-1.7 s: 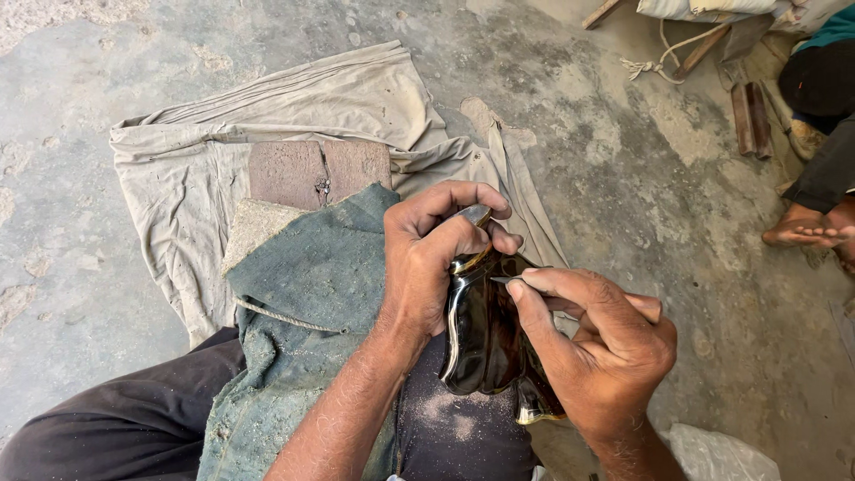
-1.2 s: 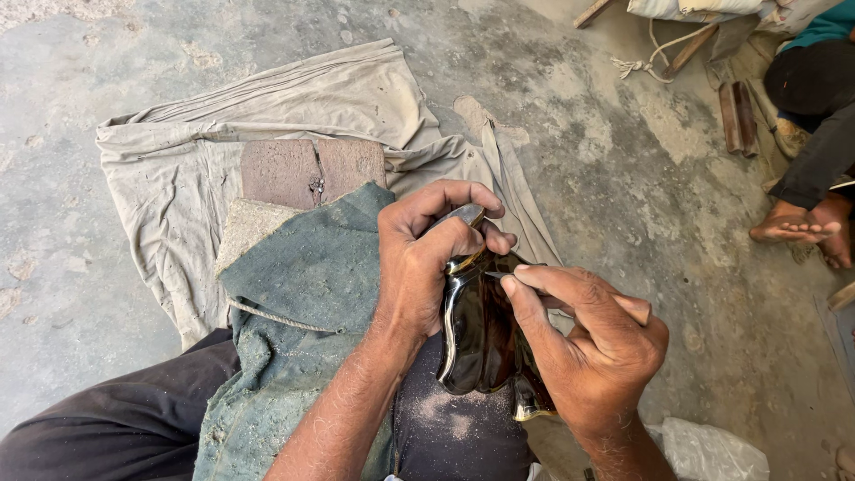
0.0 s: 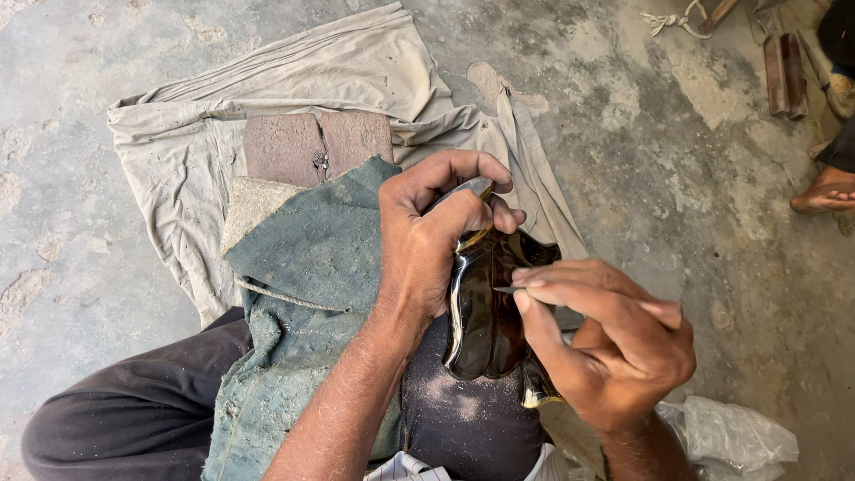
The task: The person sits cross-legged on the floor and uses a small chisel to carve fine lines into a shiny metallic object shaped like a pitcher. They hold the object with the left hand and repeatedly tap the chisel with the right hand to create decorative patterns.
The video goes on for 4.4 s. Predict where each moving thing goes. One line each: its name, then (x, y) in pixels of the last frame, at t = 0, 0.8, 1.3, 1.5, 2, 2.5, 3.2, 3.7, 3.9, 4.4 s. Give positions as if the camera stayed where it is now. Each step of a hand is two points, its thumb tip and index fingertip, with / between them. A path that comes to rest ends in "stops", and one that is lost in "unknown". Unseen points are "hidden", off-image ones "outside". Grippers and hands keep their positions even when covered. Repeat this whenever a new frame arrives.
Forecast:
small wooden-handled chisel: (585, 301) (580, 306) (581, 305) (583, 306) (581, 318) (585, 330) (588, 336) (578, 271) stops
left hand: (476, 212)/(500, 184) (482, 207)/(507, 183) (486, 204)/(509, 181) (490, 202)/(508, 180) (490, 199)/(510, 179) (492, 194)/(513, 179) (499, 188)/(517, 175) (482, 207)/(503, 187) stops
right hand: (533, 296)/(546, 282) (532, 294)/(543, 281) (531, 295)/(544, 280) (532, 294)/(546, 283) (528, 309)/(540, 301) (529, 321)/(541, 312) (535, 330)/(550, 320) (529, 267)/(545, 252) stops

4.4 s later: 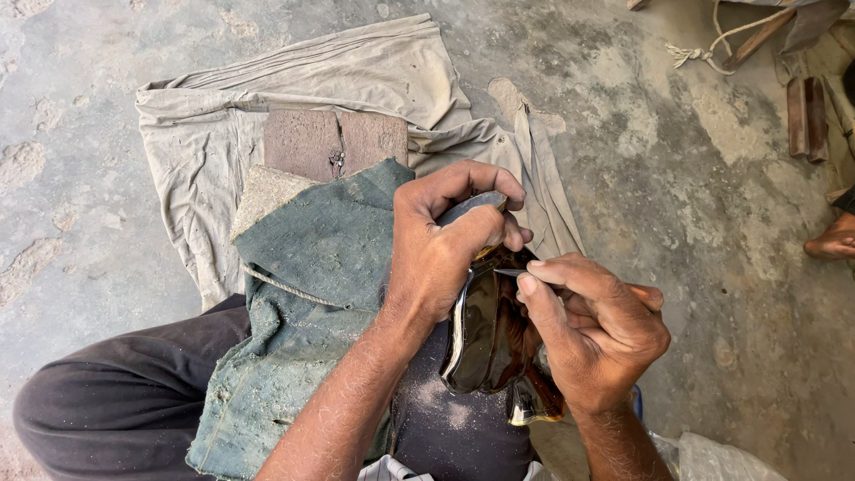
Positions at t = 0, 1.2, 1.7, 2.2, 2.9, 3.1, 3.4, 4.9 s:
small wooden-handled chisel: (577, 283) (581, 323) (582, 346) (579, 360) (577, 398) (571, 393) (562, 396) (570, 391)
left hand: (493, 216)/(514, 199) (506, 213)/(519, 201) (510, 211)/(523, 201) (508, 209)/(524, 198) (460, 218)/(482, 191) (463, 217)/(486, 189) (469, 210)/(491, 186) (472, 211)/(494, 187)
right hand: (530, 277)/(546, 264) (528, 313)/(543, 305) (530, 336)/(544, 326) (524, 353)/(539, 342) (510, 370)/(534, 369) (508, 366)/(531, 365) (504, 360)/(523, 354) (514, 374)/(539, 365)

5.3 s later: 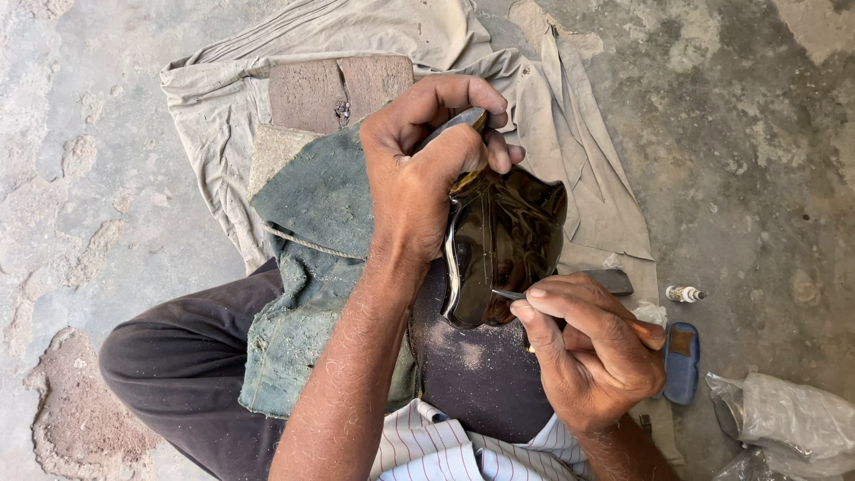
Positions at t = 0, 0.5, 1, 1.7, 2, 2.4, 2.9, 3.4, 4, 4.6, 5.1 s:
shiny dark metallic pitcher-shaped vase: (501, 240) (501, 241) (505, 241) (507, 240) (508, 238) (505, 237) (507, 241) (508, 238) (513, 233) (518, 229) (520, 229)
small wooden-handled chisel: (577, 313) (577, 319) (578, 328) (577, 332) (576, 333) (574, 349) (594, 303) (582, 305) (589, 314) (590, 325) (588, 331)
left hand: (470, 137)/(494, 105) (470, 139)/(494, 106) (471, 136)/(496, 103) (478, 135)/(501, 105) (483, 132)/(505, 104) (480, 127)/(499, 102) (484, 134)/(506, 105) (489, 126)/(512, 105) (505, 119)/(522, 100) (527, 103)/(541, 88) (527, 101)/(540, 88)
right hand: (520, 304)/(539, 293) (521, 308)/(535, 298) (519, 316)/(532, 307) (517, 325)/(533, 315) (520, 324)/(535, 314) (522, 330)/(536, 322) (538, 298)/(556, 291) (523, 289)/(538, 279) (530, 297)/(540, 290) (533, 308)/(547, 305) (532, 318)/(543, 313)

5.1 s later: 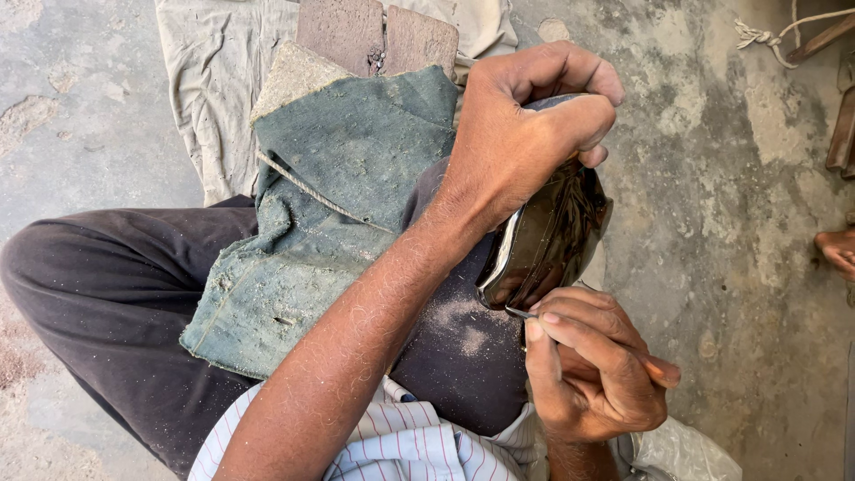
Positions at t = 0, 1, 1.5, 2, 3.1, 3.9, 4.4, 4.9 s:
shiny dark metallic pitcher-shaped vase: (548, 230) (520, 230) (503, 249) (496, 266) (512, 266) (500, 288) (502, 292) (507, 293)
small wooden-handled chisel: (592, 342) (592, 322) (650, 302) (643, 283) (681, 243) (622, 276) (601, 261) (600, 253)
left hand: (599, 107)/(612, 99) (566, 121)/(575, 127) (526, 142)/(580, 130) (607, 199)/(618, 185) (413, 266)/(403, 230) (480, 370)/(478, 362) (486, 369)/(485, 359) (489, 372)/(486, 360)
right hand: (536, 319)/(554, 316) (523, 295)/(549, 290) (599, 282)/(620, 282) (591, 269)/(633, 255) (678, 227)/(691, 232) (563, 277)/(609, 249) (536, 258)/(551, 244) (533, 250)/(543, 238)

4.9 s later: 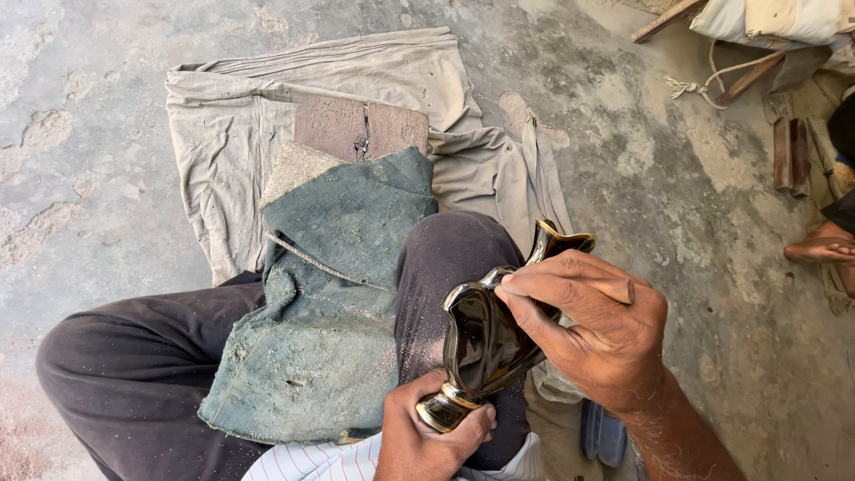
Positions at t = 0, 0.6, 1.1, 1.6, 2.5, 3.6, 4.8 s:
shiny dark metallic pitcher-shaped vase: (497, 334) (492, 334) (493, 331) (495, 328) (502, 325) (508, 322) (512, 316)
small wooden-handled chisel: (561, 287) (559, 285) (569, 312) (567, 334) (570, 347) (570, 368) (570, 381)
right hand: (508, 291)/(513, 280) (505, 291)/(511, 278) (515, 309)/(528, 301) (513, 320)/(525, 308) (515, 334)/(524, 322) (517, 345)/(528, 335) (521, 362)/(534, 356)

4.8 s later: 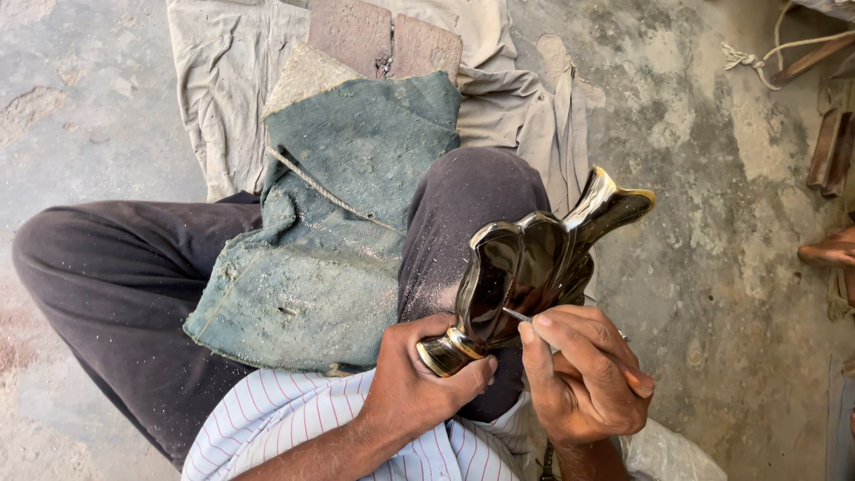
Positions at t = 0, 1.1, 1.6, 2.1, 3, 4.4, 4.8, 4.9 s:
small wooden-handled chisel: (580, 347) (580, 359) (576, 368) (588, 343) (602, 261) (605, 309) (595, 341) (594, 334)
right hand: (530, 322)/(547, 317) (526, 338)/(542, 329) (521, 350)/(532, 345) (533, 324)/(546, 317) (545, 247)/(559, 236) (546, 290)/(563, 286) (544, 313)/(559, 308) (544, 308)/(560, 305)

